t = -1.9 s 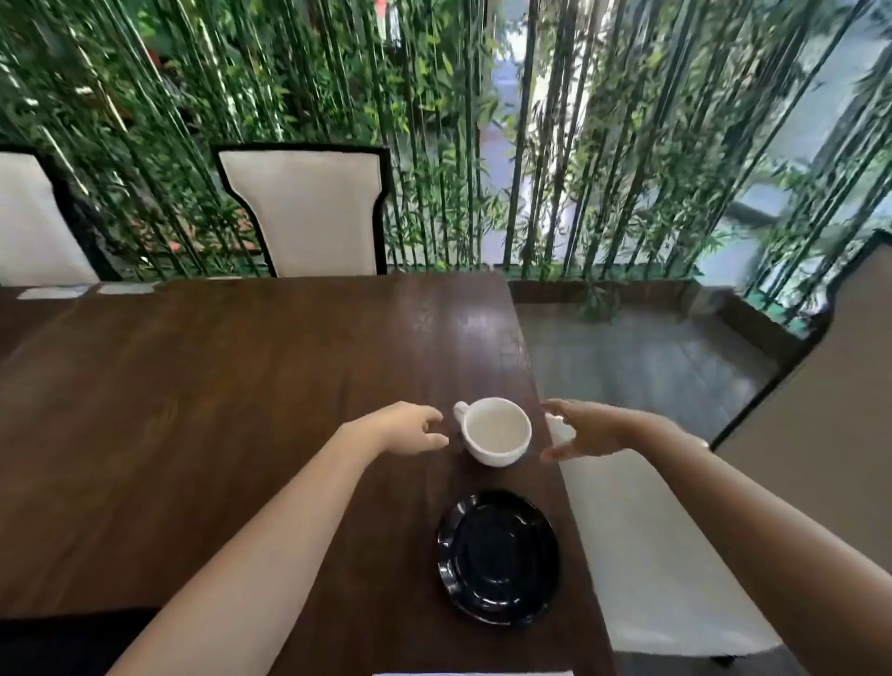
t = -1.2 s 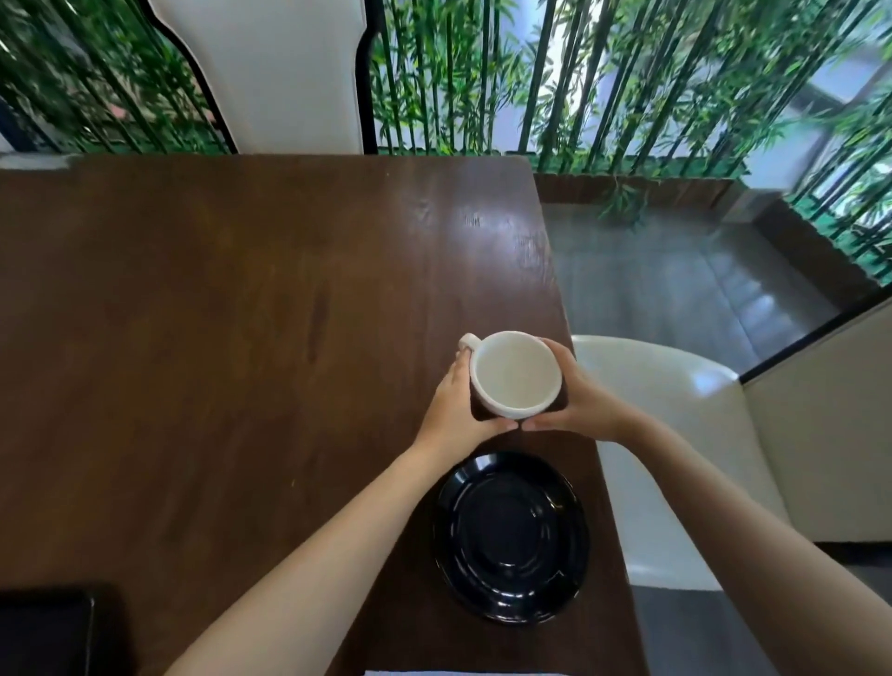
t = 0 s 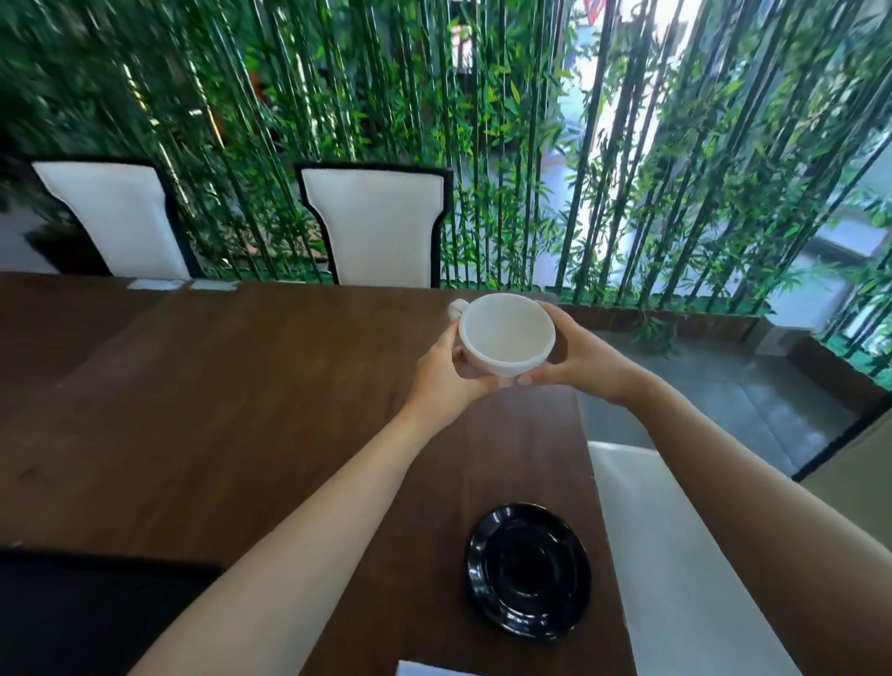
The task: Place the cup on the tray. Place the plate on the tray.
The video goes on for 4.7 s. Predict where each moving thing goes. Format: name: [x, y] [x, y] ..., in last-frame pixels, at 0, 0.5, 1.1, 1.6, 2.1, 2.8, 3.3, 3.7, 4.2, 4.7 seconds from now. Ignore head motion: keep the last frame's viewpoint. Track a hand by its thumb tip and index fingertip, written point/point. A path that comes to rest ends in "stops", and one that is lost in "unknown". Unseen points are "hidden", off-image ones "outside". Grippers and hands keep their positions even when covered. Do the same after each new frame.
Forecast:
white cup: [506, 333] [354, 321] outside outside outside outside outside outside stops
left hand: [514, 379]/[474, 313] [361, 381]/[318, 298] outside outside outside outside outside outside [111, 495]/[118, 474] [381, 436]/[368, 425]
right hand: [518, 387]/[517, 310] [367, 386]/[360, 289] outside outside outside [4, 649]/[22, 558] [22, 629]/[30, 558] [27, 581]/[42, 528] [213, 486]/[229, 431] [472, 463]/[475, 406]

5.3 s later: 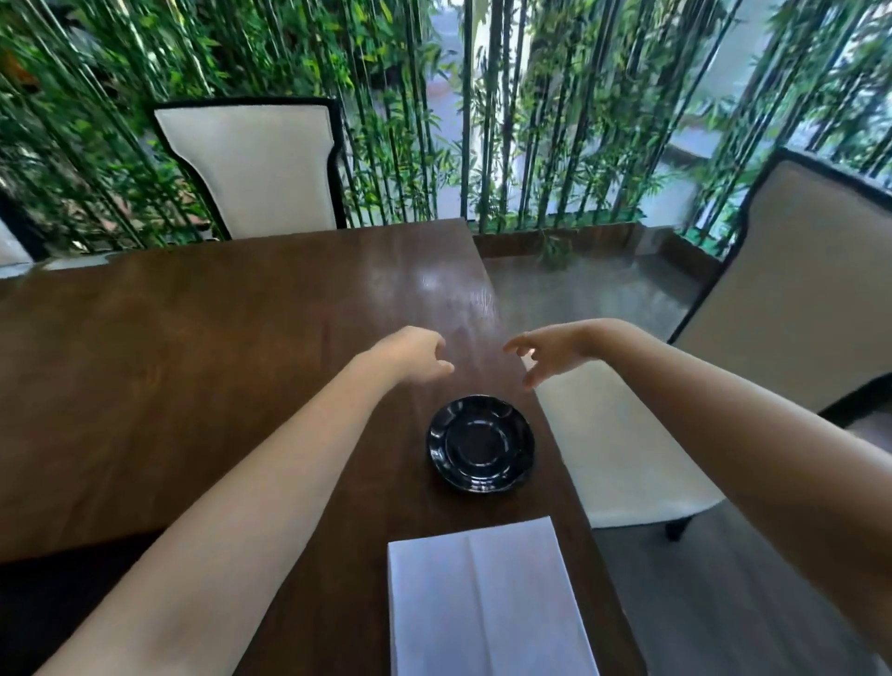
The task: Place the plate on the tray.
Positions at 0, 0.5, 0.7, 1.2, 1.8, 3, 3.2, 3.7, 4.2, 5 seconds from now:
small black plate: [479, 443] [480, 451] [482, 454] [479, 457] [471, 445] [36, 378] outside outside outside [97, 636]
left hand: [452, 362]/[441, 342] [459, 418]/[452, 394] [458, 432]/[448, 400] [443, 445]/[442, 404] [430, 441]/[430, 399] outside outside outside outside outside
right hand: [520, 388]/[504, 346] [509, 444]/[504, 402] [510, 453]/[505, 407] [515, 453]/[498, 413] [513, 435]/[490, 398] [110, 348]/[35, 304] outside outside outside [120, 571]/[93, 564]

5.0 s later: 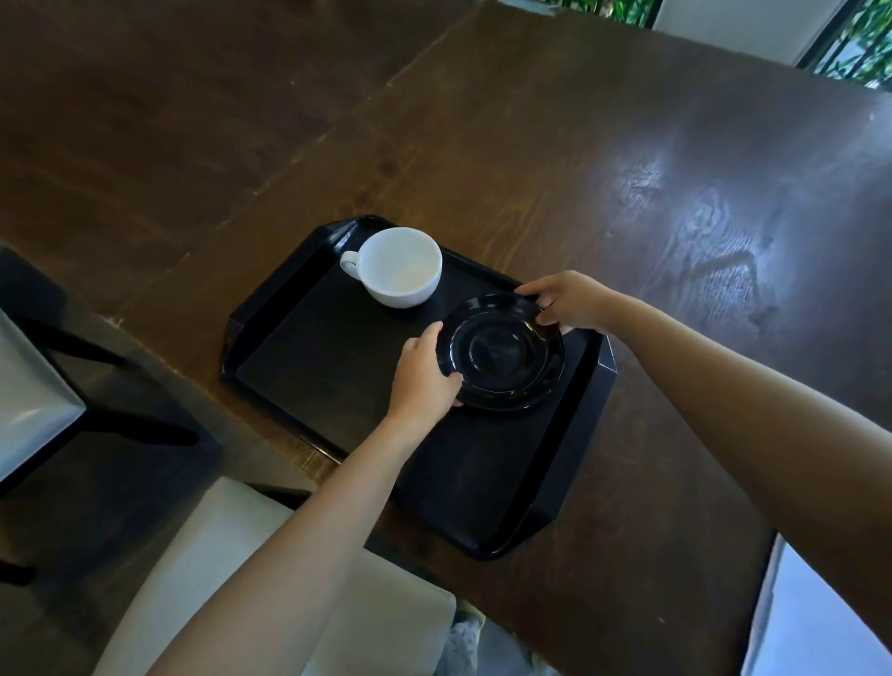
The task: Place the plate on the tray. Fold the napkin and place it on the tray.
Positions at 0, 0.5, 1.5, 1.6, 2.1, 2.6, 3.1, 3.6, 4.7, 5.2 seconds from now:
small black plate: [499, 351] [499, 351] [542, 378] stops
white cloth napkin: [815, 623] [815, 623] [815, 623] [815, 623] [815, 623] [815, 623] [810, 617] outside outside outside
left hand: [458, 374]/[443, 318] [458, 343]/[439, 299] [827, 280]/[804, 216] outside outside outside outside outside outside outside
right hand: [544, 317]/[516, 296] [556, 313]/[538, 291] outside outside outside outside outside outside outside outside

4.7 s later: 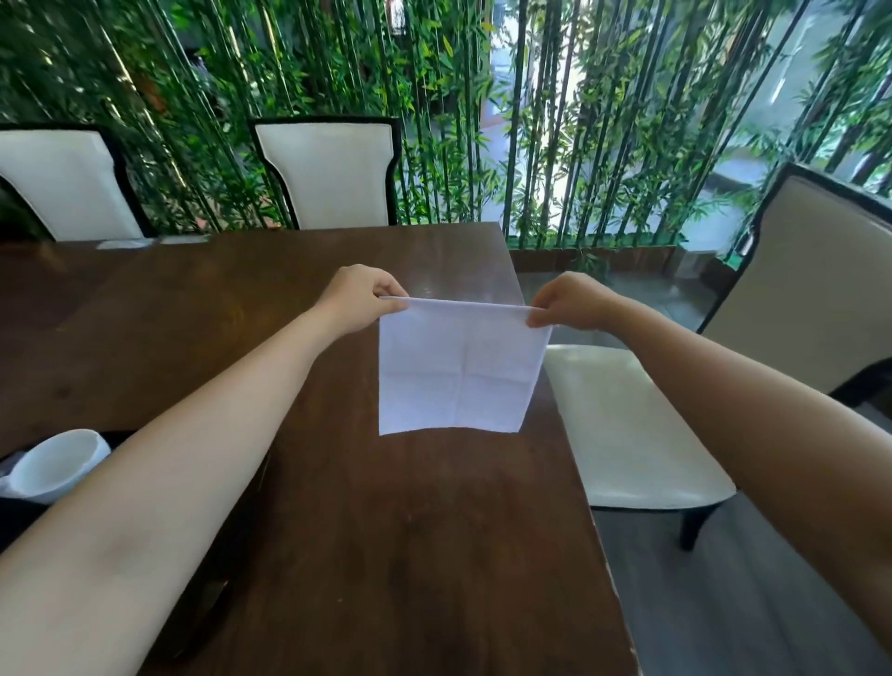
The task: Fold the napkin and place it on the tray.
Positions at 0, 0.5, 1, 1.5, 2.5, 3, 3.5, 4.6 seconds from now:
white cloth napkin: [459, 367] [450, 400] [461, 479] [459, 462] stops
left hand: [408, 304]/[406, 303] [385, 398]/[388, 398] [405, 535]/[402, 526] [391, 440]/[392, 442] [401, 384]/[395, 371] [432, 440]/[423, 412] [434, 454]/[417, 424] [417, 452]/[393, 422]
right hand: [528, 321]/[538, 325] [518, 381]/[520, 381] [545, 513]/[541, 509] [516, 426]/[514, 428] [487, 380]/[495, 366] [441, 452]/[444, 422] [461, 452]/[463, 422] [488, 453]/[491, 421]

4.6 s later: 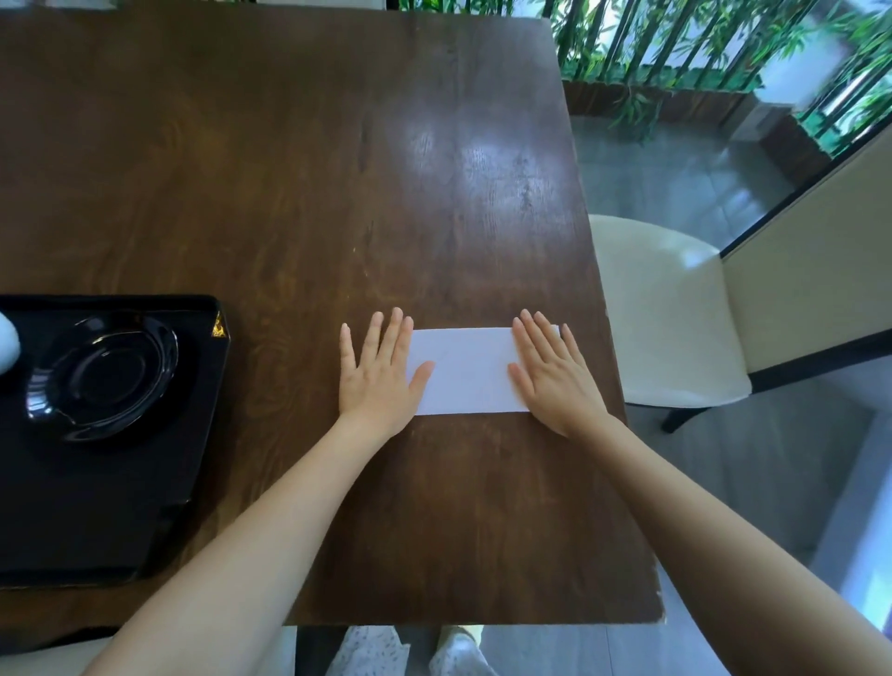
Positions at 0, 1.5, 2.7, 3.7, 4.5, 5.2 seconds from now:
white cloth napkin: [471, 369] [474, 384] [517, 137] [467, 391] [480, 399] [414, 409]
left hand: [424, 354]/[392, 310] [389, 413]/[384, 406] [317, 22]/[337, 49] [378, 352]/[380, 354] [473, 402]/[478, 356] [379, 408]/[383, 377]
right hand: [514, 359]/[520, 317] [566, 422]/[554, 388] [692, 68]/[690, 111] [556, 348]/[555, 364] [550, 345]/[555, 352] [409, 354]/[427, 357]

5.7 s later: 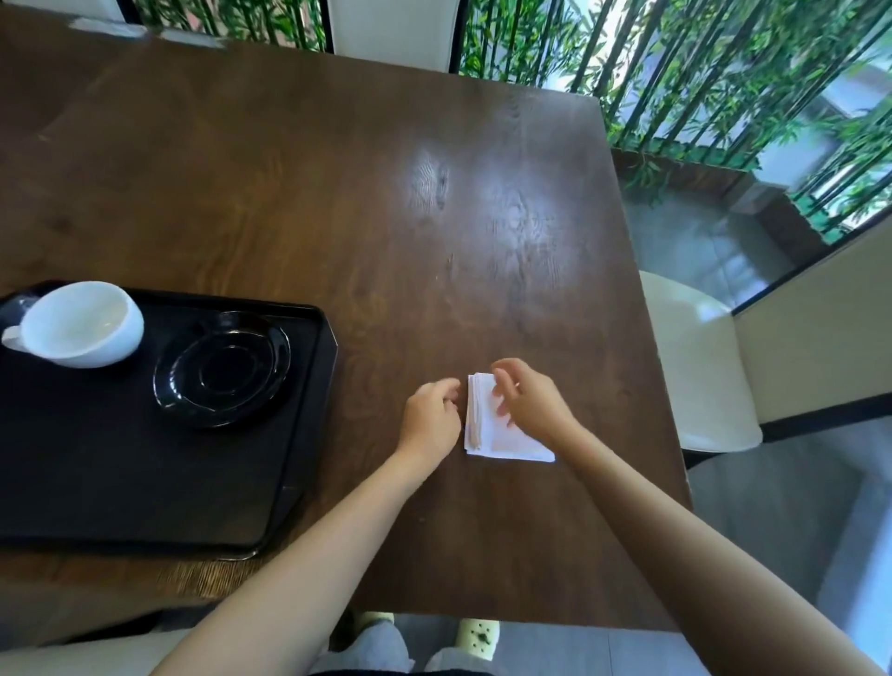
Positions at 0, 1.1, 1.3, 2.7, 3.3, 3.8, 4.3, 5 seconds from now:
white cloth napkin: [499, 422] [518, 418] [518, 418] [730, 120] outside outside outside [90, 464]
left hand: [441, 401]/[458, 381] [525, 411]/[506, 365] [517, 464]/[516, 415] [720, 36]/[688, 59] outside outside outside [31, 429]/[29, 460]
right hand: [501, 371]/[495, 371] [532, 426]/[537, 382] [535, 424]/[532, 381] [863, 19]/[786, 109] outside outside outside [135, 423]/[141, 453]

